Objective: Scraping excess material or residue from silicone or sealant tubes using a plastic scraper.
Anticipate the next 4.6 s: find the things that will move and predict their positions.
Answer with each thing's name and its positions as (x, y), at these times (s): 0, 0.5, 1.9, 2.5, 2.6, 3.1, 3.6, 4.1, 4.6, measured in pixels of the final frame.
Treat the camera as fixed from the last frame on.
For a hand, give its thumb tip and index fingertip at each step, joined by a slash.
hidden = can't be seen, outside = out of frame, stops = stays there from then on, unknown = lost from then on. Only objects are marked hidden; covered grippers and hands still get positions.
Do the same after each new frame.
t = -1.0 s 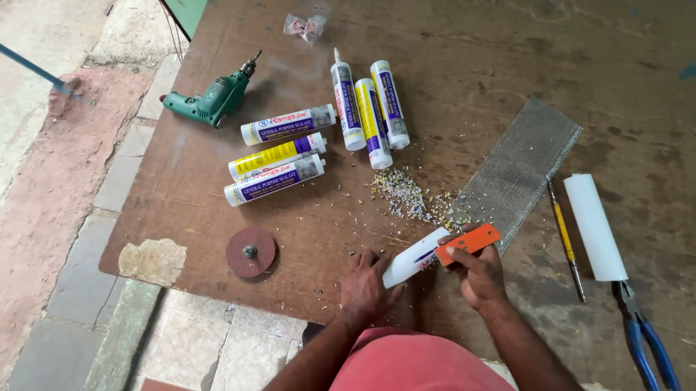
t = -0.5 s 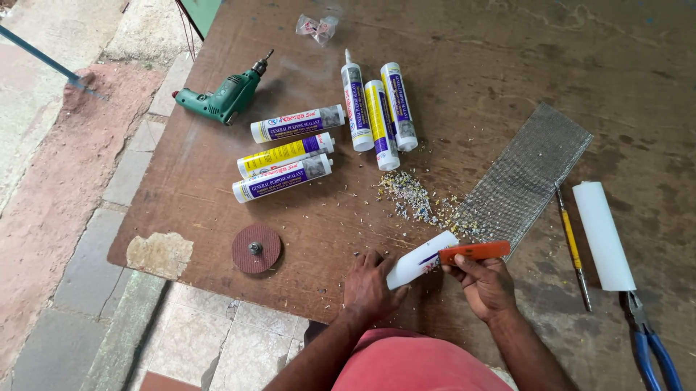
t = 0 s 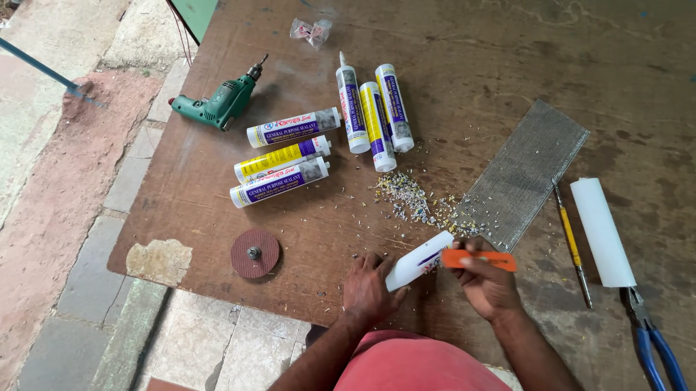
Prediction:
orange plastic scraper: (478, 261) (434, 262) (481, 240) (516, 244) (471, 258) (486, 240) (497, 235) (487, 238) (477, 235)
right hand: (466, 260)/(467, 252) (420, 263)/(420, 255) (461, 241)/(462, 235) (483, 244)/(482, 239) (450, 259)/(451, 255) (460, 242)/(463, 237) (465, 237)/(465, 236) (458, 241)/(458, 238) (453, 240)/(454, 235)

